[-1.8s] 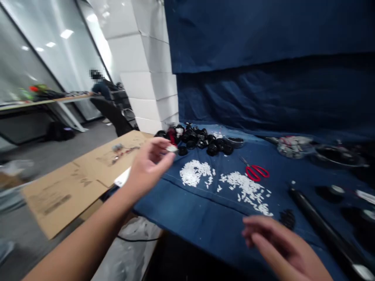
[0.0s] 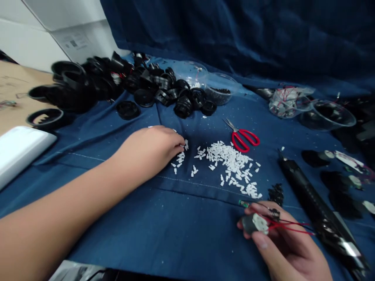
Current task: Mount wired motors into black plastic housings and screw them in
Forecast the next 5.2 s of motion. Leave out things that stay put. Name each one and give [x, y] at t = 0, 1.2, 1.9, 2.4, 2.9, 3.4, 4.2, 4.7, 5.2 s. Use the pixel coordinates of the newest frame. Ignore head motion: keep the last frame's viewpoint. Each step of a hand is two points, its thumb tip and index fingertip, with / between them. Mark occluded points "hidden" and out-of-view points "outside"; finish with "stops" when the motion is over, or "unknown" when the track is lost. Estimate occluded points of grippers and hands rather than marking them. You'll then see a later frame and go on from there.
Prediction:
small silver motor with red and black wires: hidden [226, 193] [222, 196] [223, 197] [222, 199] [222, 199] [228, 203] [230, 216] [232, 230]
left hand: [182, 150]/[183, 149] [211, 199]/[209, 200] [212, 198]/[204, 200] [210, 200]/[201, 206] [210, 202]/[201, 208] [209, 200]/[203, 205] [214, 212]/[231, 216] [223, 230]/[233, 229] [219, 222]/[223, 221]

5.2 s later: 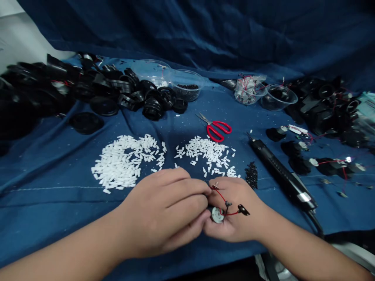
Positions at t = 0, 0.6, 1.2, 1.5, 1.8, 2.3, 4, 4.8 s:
small silver motor with red and black wires: [217, 215] [215, 219] [214, 229] [215, 230] [213, 231] [215, 237] [210, 245] [210, 247]
left hand: [204, 211]/[207, 210] [210, 220]/[212, 217] [214, 228]/[205, 203] [215, 240]/[215, 215] [212, 236]/[224, 201] [213, 244]/[218, 171] outside/[232, 203] [199, 236]/[232, 192]
right hand: [201, 215]/[215, 213] [202, 216]/[209, 216] [201, 223]/[203, 219] [205, 227]/[204, 224] [204, 227]/[200, 225] [206, 238]/[196, 231] [200, 239]/[185, 227] unknown

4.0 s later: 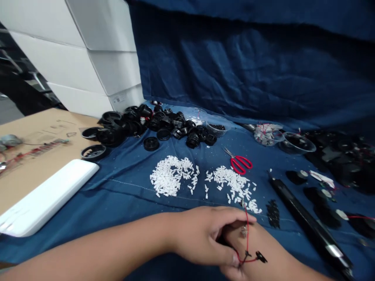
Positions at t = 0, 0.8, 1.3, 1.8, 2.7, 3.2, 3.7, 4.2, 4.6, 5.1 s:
small silver motor with red and black wires: [238, 262] [240, 257] [238, 260] [240, 258] [238, 253] [238, 203] [240, 187] [253, 183] [245, 193] [233, 221]
round black plastic housing: [151, 144] [151, 144] [151, 144] [151, 144] [151, 144] [151, 144] [151, 144] [151, 134] [219, 230] [218, 228]
left hand: [245, 280]/[259, 223] [230, 248]/[258, 214] [230, 248]/[257, 219] [238, 261]/[259, 227] [244, 249]/[248, 210] [235, 202]/[230, 206] [169, 136]/[165, 129] [168, 141]/[160, 132] [231, 258]/[234, 218] [226, 252]/[227, 217]

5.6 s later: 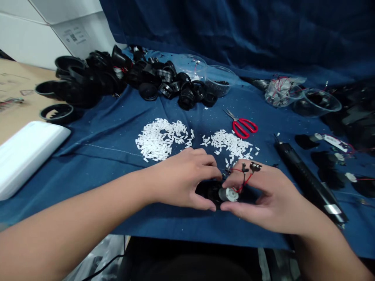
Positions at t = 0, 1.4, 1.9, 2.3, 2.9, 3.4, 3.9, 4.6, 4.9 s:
small silver motor with red and black wires: [229, 194] [226, 197] [225, 197] [223, 195] [267, 189] hidden hidden hidden hidden
round black plastic housing: [211, 193] [213, 194] [213, 194] [211, 192] [240, 188] hidden hidden hidden hidden
left hand: [215, 212]/[220, 183] [217, 213]/[220, 187] [217, 210]/[221, 186] [217, 211]/[218, 187] [261, 228]/[270, 164] unknown
right hand: [224, 208]/[228, 193] [227, 206]/[230, 196] [225, 206]/[232, 200] [224, 204]/[226, 201] [280, 195]/[266, 177] outside/[322, 177] unknown

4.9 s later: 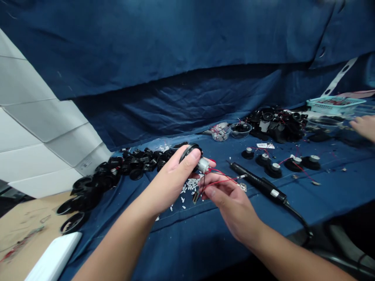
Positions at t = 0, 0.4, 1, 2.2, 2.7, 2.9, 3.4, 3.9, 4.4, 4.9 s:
round black plastic housing: [192, 156] [189, 156] [208, 184] [229, 219] [233, 216] [235, 219] [230, 213] [217, 186] [222, 185] [227, 183]
small white plastic shaft piece: hidden hidden hidden [226, 214] [229, 211] [231, 213] [227, 208] [214, 183] [220, 183] [218, 185]
left hand: [199, 151]/[204, 158] [196, 149]/[203, 156] [228, 205]/[223, 167] [251, 259]/[246, 197] [252, 230]/[247, 194] [252, 229]/[249, 197] [255, 239]/[248, 192] [232, 201]/[224, 173] [223, 199]/[230, 180] [231, 175]/[231, 175]
right hand: [206, 187]/[204, 183] [204, 191]/[207, 201] [212, 200]/[208, 175] unknown

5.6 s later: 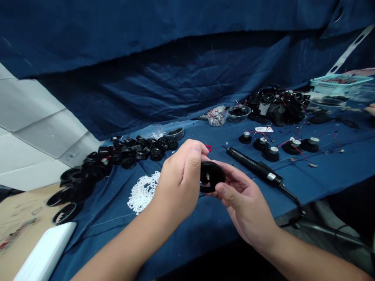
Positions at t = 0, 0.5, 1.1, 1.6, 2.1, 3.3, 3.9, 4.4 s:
small silver motor with red and black wires: hidden hidden hidden [203, 208] [225, 204] [214, 199] stops
round black plastic housing: [210, 176] [210, 179] [213, 198] [214, 211] [238, 206] [223, 193] stops
small white plastic shaft piece: [208, 176] [207, 179] hidden hidden hidden [222, 193] stops
black electric screwdriver: [255, 166] [255, 166] [255, 166] [255, 166] [255, 166] [277, 162] [309, 165] [308, 167]
left hand: [197, 144]/[210, 157] [192, 147]/[206, 160] [214, 207]/[216, 178] [190, 206]/[195, 199] [187, 197]/[185, 197] [259, 161]/[264, 155] [226, 167]/[227, 165] [229, 169]/[229, 170]
right hand: [216, 186]/[213, 163] [213, 189]/[213, 165] [219, 182]/[211, 187] [219, 205]/[208, 203] [241, 200]/[233, 199] [278, 175]/[267, 170] [308, 155]/[295, 151] [310, 154]/[297, 156]

